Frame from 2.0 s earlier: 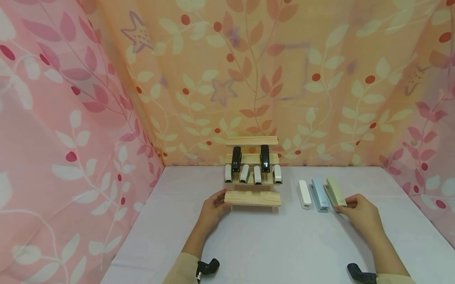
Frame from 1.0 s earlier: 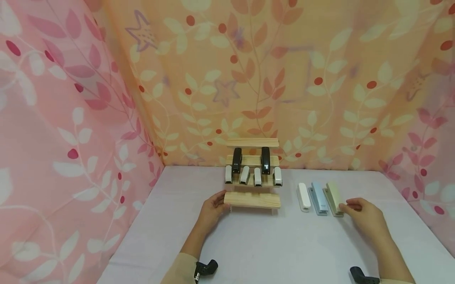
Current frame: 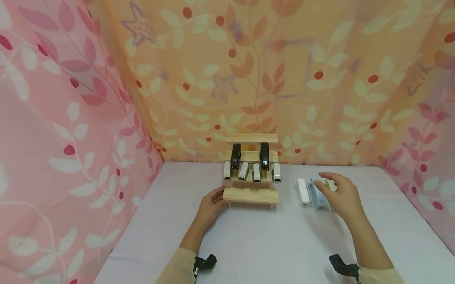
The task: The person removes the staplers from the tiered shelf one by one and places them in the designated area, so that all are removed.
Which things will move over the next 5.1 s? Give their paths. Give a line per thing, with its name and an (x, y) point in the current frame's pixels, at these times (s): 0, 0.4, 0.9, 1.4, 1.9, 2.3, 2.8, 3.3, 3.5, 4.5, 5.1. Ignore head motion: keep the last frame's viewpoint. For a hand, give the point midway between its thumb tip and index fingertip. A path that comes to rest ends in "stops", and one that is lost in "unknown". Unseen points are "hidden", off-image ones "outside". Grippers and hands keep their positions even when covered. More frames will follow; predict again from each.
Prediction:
black stapler: (264, 156) (264, 156) (264, 156) (264, 156) (264, 155) (265, 155) (268, 155) (268, 153) (270, 154) (302, 166) (330, 170)
right hand: (317, 179) (292, 170) (276, 162) (266, 162) (262, 161) (264, 161) (270, 161) (274, 157) (277, 159) (314, 174) (342, 179)

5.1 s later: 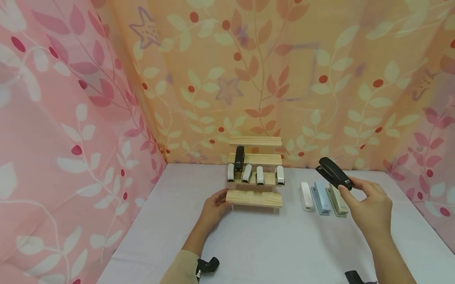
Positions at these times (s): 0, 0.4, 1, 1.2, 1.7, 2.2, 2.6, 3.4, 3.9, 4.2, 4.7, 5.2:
black stapler: (334, 174) (348, 175) (358, 183) (359, 185) (360, 193) (357, 197) (354, 198) (353, 200) stops
right hand: (347, 183) (360, 184) (369, 190) (370, 193) (370, 200) (365, 204) (363, 210) (360, 213) (369, 199) (353, 192) (316, 179) (281, 168)

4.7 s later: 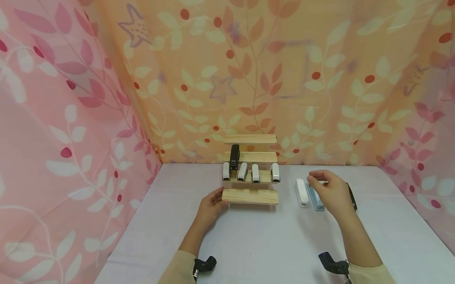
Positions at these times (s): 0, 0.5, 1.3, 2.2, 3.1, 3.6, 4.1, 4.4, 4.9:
black stapler: (235, 157) (235, 157) (235, 157) (234, 155) (234, 156) (237, 153) (245, 153) (255, 158) (277, 163)
right hand: (310, 176) (275, 166) (242, 163) (231, 161) (232, 162) (240, 156) (250, 159) (262, 165) (286, 172)

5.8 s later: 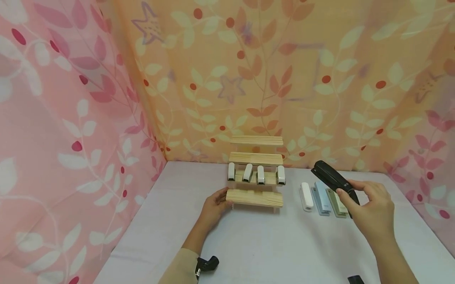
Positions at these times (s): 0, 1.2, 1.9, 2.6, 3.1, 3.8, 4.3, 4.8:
black stapler: (332, 177) (374, 185) (375, 196) (371, 201) (369, 203) stops
right hand: (345, 188) (384, 192) (385, 203) (380, 208) (376, 213) (375, 217) (380, 200) (337, 186)

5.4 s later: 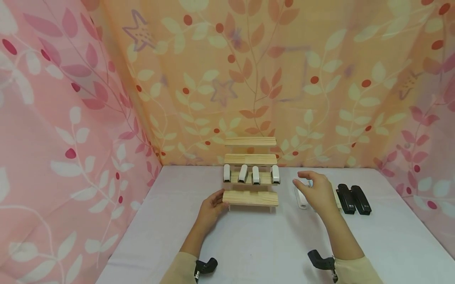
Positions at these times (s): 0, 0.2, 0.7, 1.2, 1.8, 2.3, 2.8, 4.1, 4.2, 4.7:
small white stapler: (275, 174) (275, 174) (275, 174) (275, 174) (278, 174) (292, 177) (310, 189) (310, 212) (310, 213) (309, 217)
right hand: (297, 178) (290, 178) (279, 179) (274, 180) (277, 180) (292, 184) (311, 197) (312, 220) (312, 221) (310, 225)

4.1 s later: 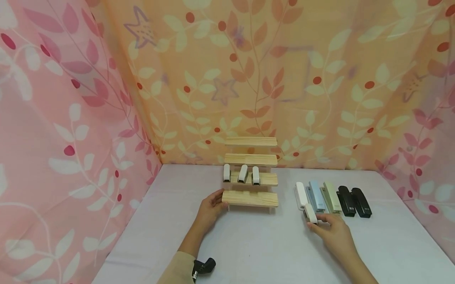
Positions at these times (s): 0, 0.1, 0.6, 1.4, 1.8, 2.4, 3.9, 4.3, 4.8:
small white stapler: (310, 214) (310, 215) (309, 219) (309, 220) stops
right hand: (311, 222) (311, 223) (309, 227) (310, 226) (311, 209) (281, 189) (255, 181) stops

